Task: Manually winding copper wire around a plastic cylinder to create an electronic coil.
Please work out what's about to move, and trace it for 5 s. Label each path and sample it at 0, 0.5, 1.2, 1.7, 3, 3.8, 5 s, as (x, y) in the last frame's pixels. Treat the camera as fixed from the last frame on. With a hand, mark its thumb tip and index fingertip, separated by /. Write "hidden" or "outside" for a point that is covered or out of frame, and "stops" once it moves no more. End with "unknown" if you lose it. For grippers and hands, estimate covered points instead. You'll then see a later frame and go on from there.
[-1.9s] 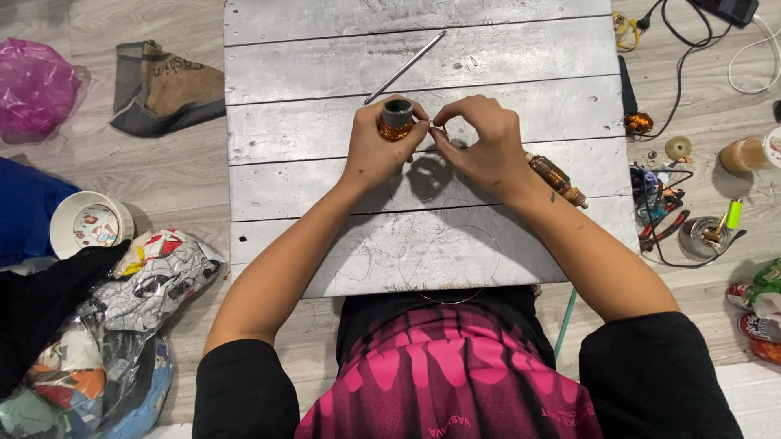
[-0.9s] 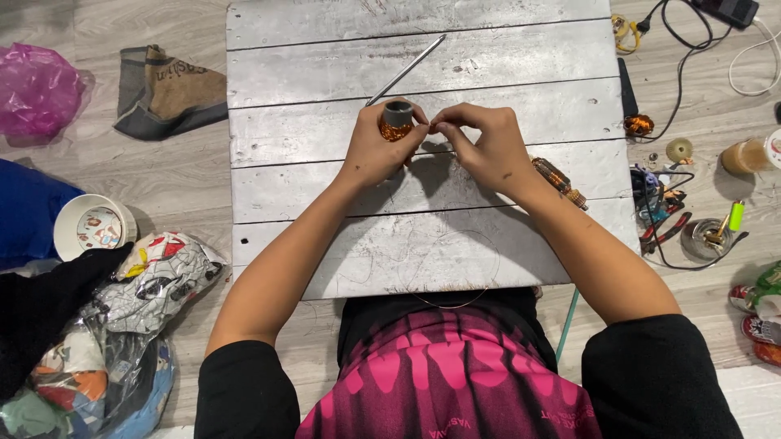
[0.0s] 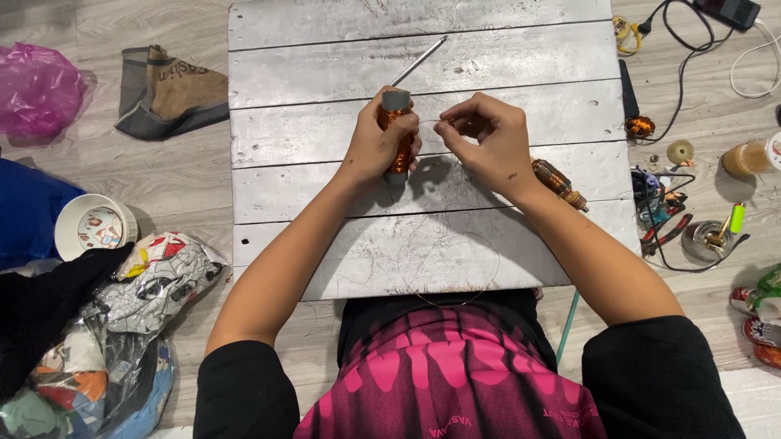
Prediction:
gray plastic tube wound with copper wire: (397, 135) (408, 134) (416, 143) (408, 137) (406, 135) (404, 140) (406, 143)
small tangled bundle of copper wire: hidden hidden (462, 171) (446, 171) (470, 147) (455, 152) (459, 172)
left hand: (416, 113)/(414, 107) (426, 141)/(427, 122) (437, 152)/(436, 133) (433, 143)/(434, 127) (409, 98)/(423, 108) (426, 134)/(427, 122) (419, 133)/(428, 131)
right hand: (441, 128)/(442, 117) (444, 136)/(441, 129) (450, 137)/(445, 149) (449, 130)/(440, 119) (447, 123)/(439, 120) (446, 124)/(438, 121) (447, 150)/(437, 159)

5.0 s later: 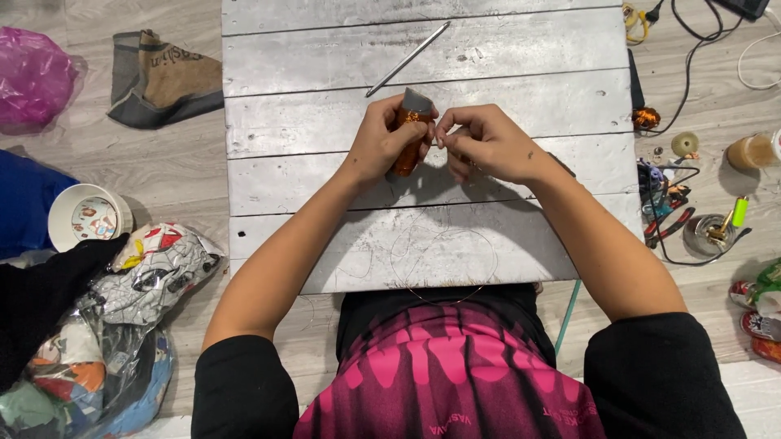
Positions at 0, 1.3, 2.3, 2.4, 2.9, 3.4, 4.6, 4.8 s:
gray plastic tube wound with copper wire: (410, 134) (403, 140) (402, 135) (401, 135) (402, 135) (391, 128) (460, 67) (487, 43)
small tangled bundle of copper wire: (464, 165) hidden hidden hidden hidden (461, 161) (439, 111) (439, 111)
left hand: (424, 124)/(433, 122) (420, 131)/(428, 126) (431, 133)/(425, 123) (431, 135)/(426, 124) (432, 132)/(427, 123) (403, 98)/(398, 95) (386, 15)/outside (441, 121)/(456, 81)
right hand: (451, 142)/(441, 152) (447, 138)/(439, 157) (448, 142)/(440, 129) (448, 141)/(441, 130) (453, 134)/(445, 118) (452, 137)/(437, 103) (466, 105)/(462, 57) (473, 94)/(478, 39)

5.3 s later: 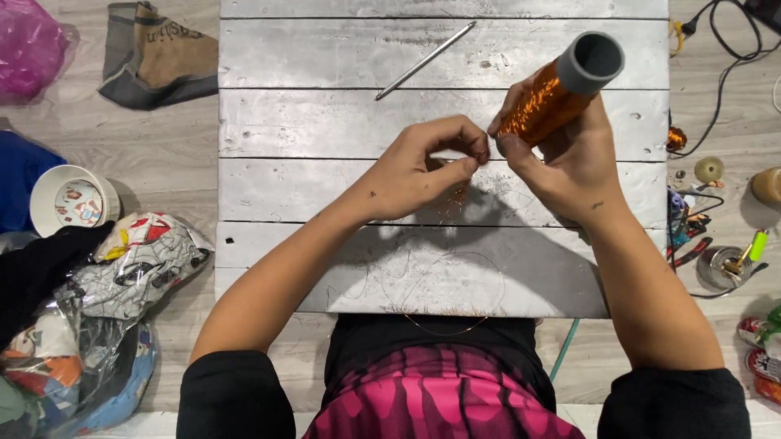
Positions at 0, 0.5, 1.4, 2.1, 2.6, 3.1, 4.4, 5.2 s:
gray plastic tube wound with copper wire: (548, 100) (549, 131) (575, 139) (568, 146) (583, 130) (579, 143) (563, 164) (553, 160)
small tangled bundle of copper wire: (458, 195) hidden hidden (445, 146) hidden hidden (459, 190) (461, 162)
left hand: (474, 169)/(482, 165) (473, 171)/(471, 175) (470, 164)/(481, 155) (441, 120)/(448, 125) (485, 163)/(478, 153) (474, 159)/(479, 156) (482, 182)/(477, 171) (480, 179)/(481, 158)
right hand: (504, 145)/(529, 83) (503, 167)/(528, 111) (516, 160)/(569, 116) (515, 161)/(553, 126) (517, 162)/(553, 119) (511, 173)/(551, 129) (501, 181)/(544, 144) (494, 174)/(536, 137)

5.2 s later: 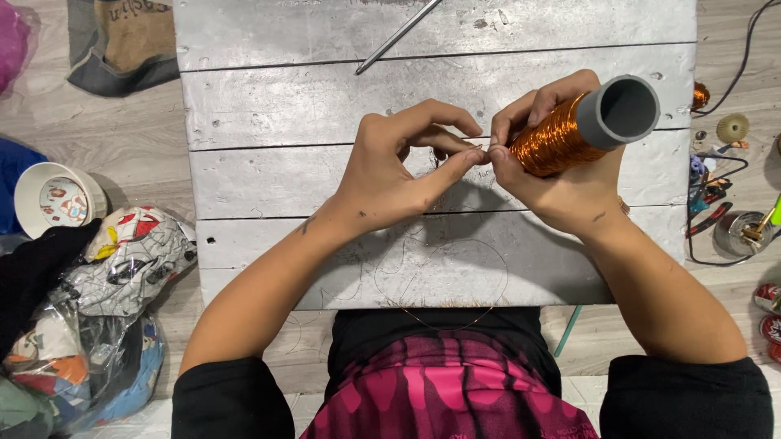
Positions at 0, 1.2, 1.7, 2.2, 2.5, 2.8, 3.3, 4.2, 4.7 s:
gray plastic tube wound with copper wire: (564, 135) (562, 114) (563, 102) (559, 105) (554, 108) (555, 107) (541, 114) (536, 118) (540, 134)
small tangled bundle of copper wire: (438, 161) (444, 192) (441, 193) (438, 194) (445, 156) (447, 176) (436, 187) stops
left hand: (476, 163)/(476, 138) (467, 155)/(458, 111) (465, 146)/(466, 138) (464, 137)/(461, 127) (463, 135)/(463, 130) (464, 130)/(467, 129) (451, 141)/(465, 132) (474, 168)/(489, 118) (472, 174)/(475, 143)
right hand: (494, 154)/(543, 109) (497, 166)/(519, 115) (498, 151)/(521, 108) (492, 146)/(519, 109) (488, 145)/(513, 103) (488, 138)/(518, 94) (485, 146)/(507, 100) (483, 149)/(498, 111) (485, 154)/(508, 119)

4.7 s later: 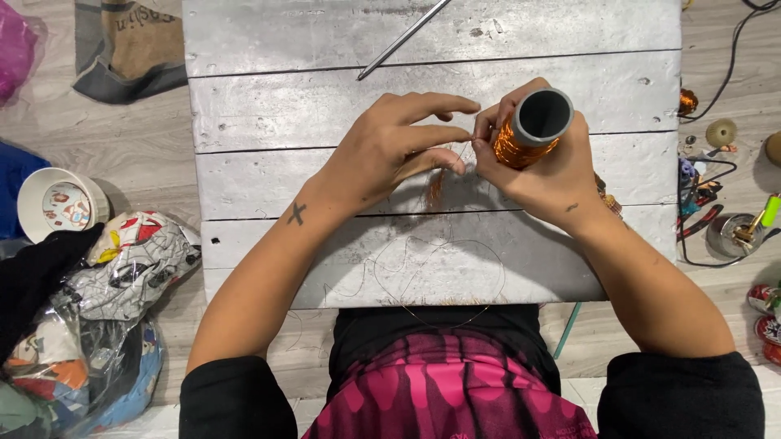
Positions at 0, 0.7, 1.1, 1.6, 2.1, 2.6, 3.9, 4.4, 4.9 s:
small tangled bundle of copper wire: (434, 188) (447, 169) (444, 159) (416, 184) (409, 194) (418, 182) (416, 147) (412, 148) (408, 148)
left hand: (464, 174)/(467, 145) (475, 167)/(460, 136) (467, 151)/(461, 144) (452, 118)/(453, 127) (447, 114)/(455, 127) (448, 140)/(458, 130) (458, 165)/(448, 153) (457, 163)/(458, 154) (456, 176)/(456, 168)
right hand: (476, 156)/(497, 122) (477, 143)/(504, 112) (479, 138)/(495, 121) (473, 152)/(488, 130) (471, 160)/(492, 134) (471, 158)/(492, 137) (471, 170)/(487, 134) (473, 171)/(482, 135) (472, 175)/(490, 126)

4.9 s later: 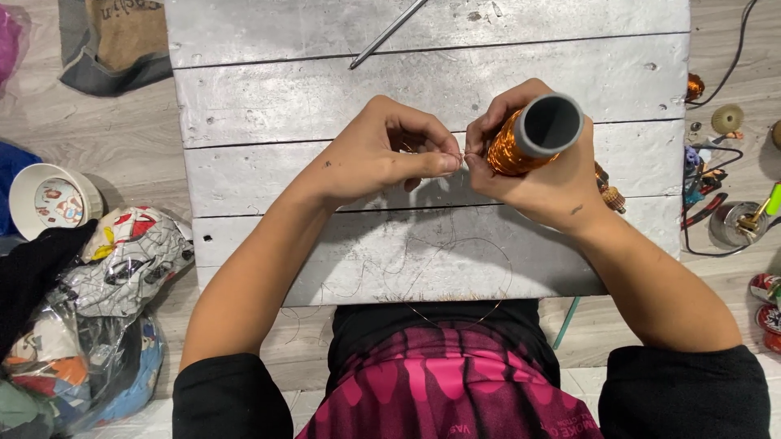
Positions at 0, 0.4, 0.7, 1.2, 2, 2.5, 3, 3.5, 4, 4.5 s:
gray plastic tube wound with copper wire: (525, 141) (530, 123) (527, 122) (511, 167) (520, 127) (513, 151) (505, 180) (528, 126) (530, 122) (535, 113)
small tangled bundle of copper wire: (404, 144) (401, 145) (401, 145) hidden hidden hidden (421, 216) (423, 188) (426, 156) hidden
left hand: (454, 173)/(455, 164) (454, 155)/(453, 148) (451, 153)/(453, 149) (448, 178)/(448, 174) (449, 140)/(454, 129) (450, 137)/(453, 150) (450, 153)/(458, 181) (467, 142)/(455, 146) (457, 142)/(462, 124) (444, 143)/(451, 119)
right hand: (471, 171)/(490, 121) (466, 167)/(488, 137) (467, 168)/(491, 134) (457, 160)/(485, 161) (472, 147)/(486, 125) (464, 159)/(482, 131) (460, 163)/(483, 161) (480, 138)/(496, 121) (478, 137)/(496, 115) (488, 126)/(499, 107)

